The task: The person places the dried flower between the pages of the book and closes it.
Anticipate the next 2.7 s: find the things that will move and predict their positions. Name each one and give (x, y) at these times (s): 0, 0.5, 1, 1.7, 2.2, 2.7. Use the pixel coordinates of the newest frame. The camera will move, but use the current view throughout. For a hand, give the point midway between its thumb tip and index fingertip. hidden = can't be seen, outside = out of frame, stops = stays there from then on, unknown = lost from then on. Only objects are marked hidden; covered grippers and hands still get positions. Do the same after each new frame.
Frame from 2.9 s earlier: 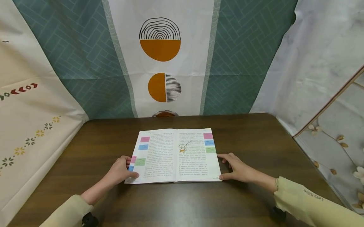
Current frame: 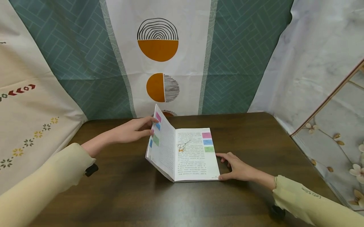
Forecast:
illustrated paperback book: (182, 153) (192, 153) (193, 153) (196, 154) stops
left hand: (154, 128) (173, 120) (193, 124) (210, 137) (211, 144) (211, 144)

